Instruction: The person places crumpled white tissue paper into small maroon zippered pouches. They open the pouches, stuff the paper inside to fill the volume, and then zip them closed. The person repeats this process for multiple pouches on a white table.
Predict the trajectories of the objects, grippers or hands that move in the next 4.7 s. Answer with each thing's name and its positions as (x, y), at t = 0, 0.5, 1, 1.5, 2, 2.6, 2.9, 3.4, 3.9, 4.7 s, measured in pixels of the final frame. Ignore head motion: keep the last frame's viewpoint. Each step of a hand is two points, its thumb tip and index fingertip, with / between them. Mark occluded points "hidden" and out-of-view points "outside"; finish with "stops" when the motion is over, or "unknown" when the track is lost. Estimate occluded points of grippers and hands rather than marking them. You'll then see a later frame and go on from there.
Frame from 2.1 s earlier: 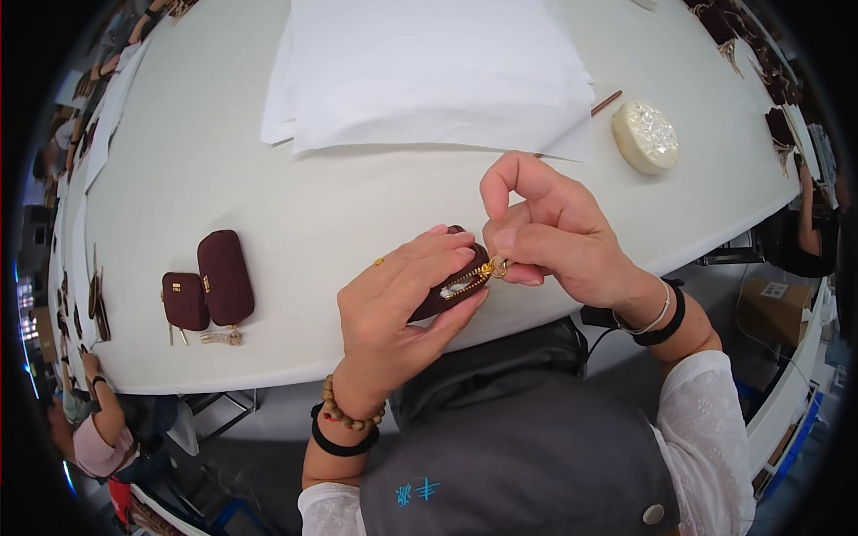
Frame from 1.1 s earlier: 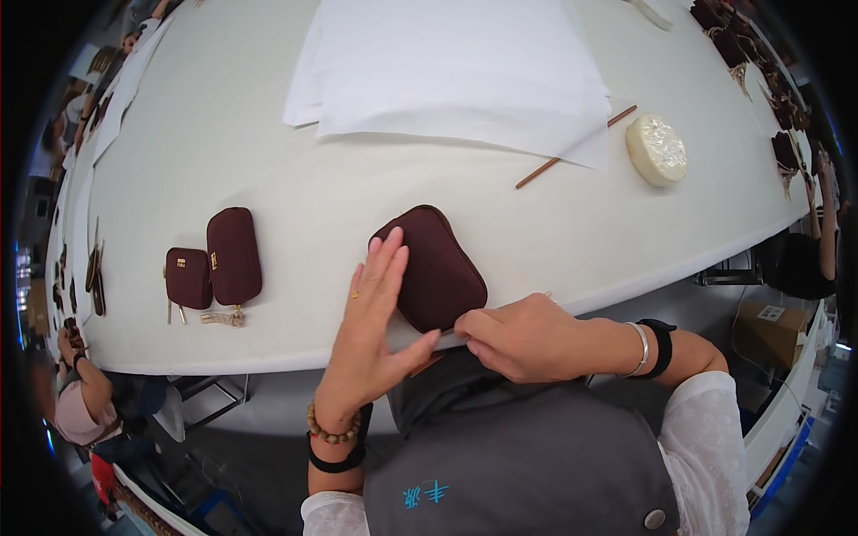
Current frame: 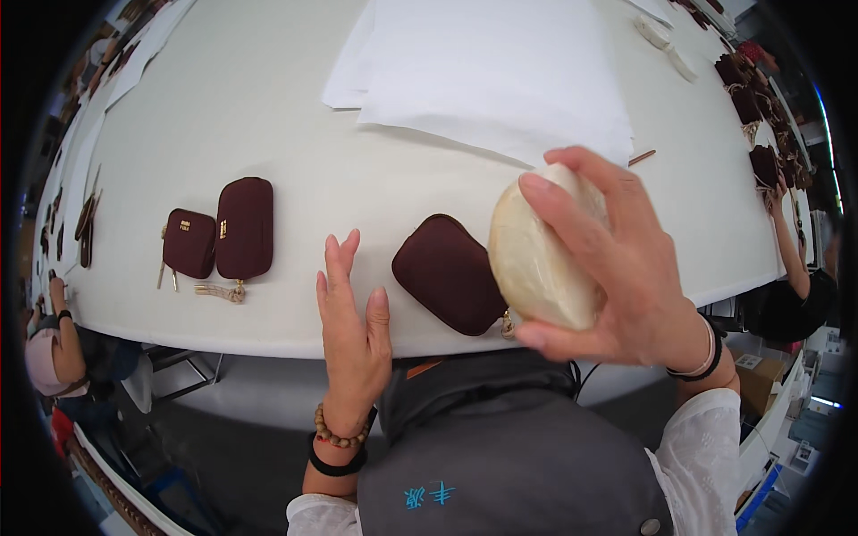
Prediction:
maroon zippered pouch with gold lettering: (450, 273) (450, 273) (450, 273) (450, 273) (450, 273) (457, 276) (473, 269) (473, 269) (473, 269) (429, 295)
round cream plastic-wrapped block: (550, 249) (418, 237) (485, 256) (505, 287) (452, 260) (623, 209) stops
left hand: (384, 290)/(331, 237) (342, 301)/(301, 246) (378, 288)/(358, 231) (365, 290)/(346, 233) (385, 290)/(345, 234) (438, 283)/(397, 216) (370, 290)/(325, 238) (379, 299)/(331, 237) (399, 309)/(360, 242) (407, 322)/(378, 269)
right hand: (532, 314)/(526, 189) (426, 287)/(380, 201) (476, 294)/(457, 213) (478, 345)/(444, 271) (452, 292)/(429, 216) (502, 302)/(522, 244) (425, 374)/(432, 233) (405, 348)/(408, 254) (409, 376)/(388, 284) (504, 306)/(504, 241)

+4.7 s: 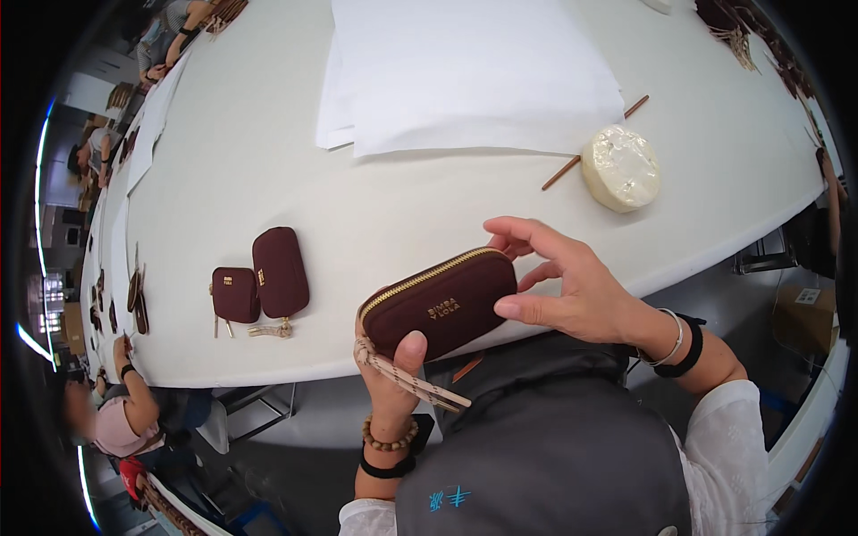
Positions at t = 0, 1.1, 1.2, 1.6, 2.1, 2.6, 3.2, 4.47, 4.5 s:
maroon zippered pouch with gold lettering: (438, 303) (457, 285) (465, 285) (466, 290) (471, 267) stops
left hand: (421, 331)/(391, 290) (393, 305)/(420, 271) (417, 316)/(424, 276) (460, 337)/(396, 260) (361, 303)/(324, 276) (361, 314)/(333, 286) (377, 321)/(354, 291) (405, 309)/(376, 273) (409, 312)/(379, 273)
right hand: (502, 299)/(492, 237) (502, 280)/(479, 261) (508, 280)/(489, 248) (504, 307)/(492, 256) (529, 268)/(541, 243) (446, 343)/(405, 276) (435, 359)/(397, 266) (414, 389)/(378, 317) (421, 372)/(389, 300)

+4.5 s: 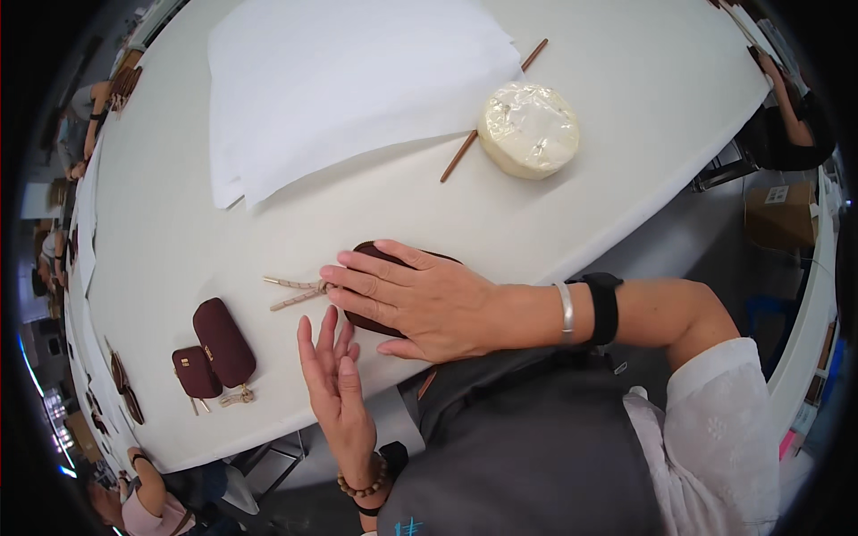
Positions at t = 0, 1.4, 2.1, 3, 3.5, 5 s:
maroon zippered pouch with gold lettering: (399, 287) (360, 339) (362, 334) (407, 328) (392, 327) (394, 258)
left hand: (340, 358)/(305, 322) (274, 354)/(314, 273) (261, 333)/(297, 260) (408, 373)/(300, 308) (420, 389)/(307, 303) (361, 362)/(279, 313)
right hand: (365, 417)/(306, 360) (426, 407)/(384, 346) (423, 408)/(374, 358) (438, 362)/(383, 267) (432, 367)/(376, 266) (412, 263)/(404, 250)

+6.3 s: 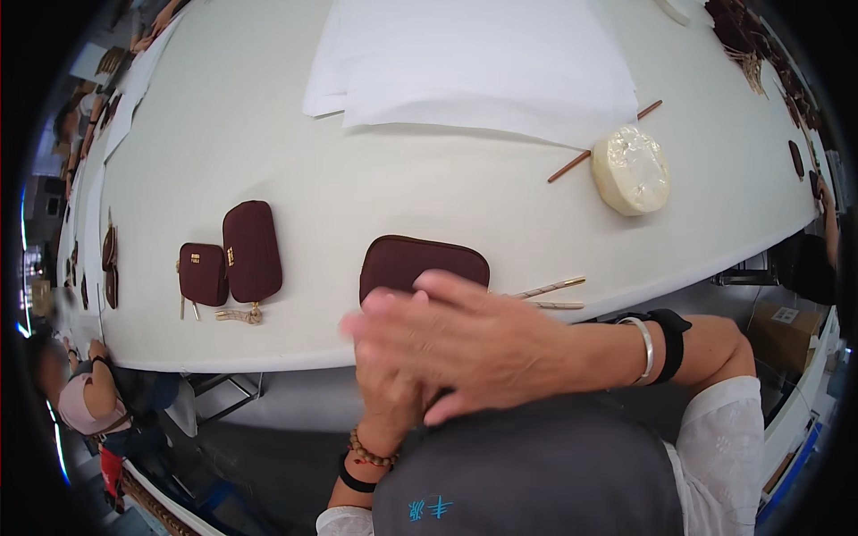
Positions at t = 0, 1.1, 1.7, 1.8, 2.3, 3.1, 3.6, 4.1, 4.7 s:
maroon zippered pouch with gold lettering: (425, 279) (427, 285) (447, 302) (455, 313) (250, 254) (260, 243) (355, 239) (416, 261) (475, 282)
left hand: (443, 351)/(423, 307) (431, 369)/(431, 335) (453, 301)/(392, 236) (450, 302)/(409, 241) (288, 286)/(271, 279) (290, 242)/(231, 212) (314, 249)/(327, 209) (415, 269)/(353, 204) (483, 297)/(455, 213)
right hand: (435, 415)/(374, 333) (399, 414)/(334, 324) (472, 303)/(467, 242) (473, 304)/(463, 240) (500, 269)/(481, 258) (504, 296)/(490, 285) (456, 306)/(455, 185) (471, 265)/(454, 176) (512, 243)/(502, 246)

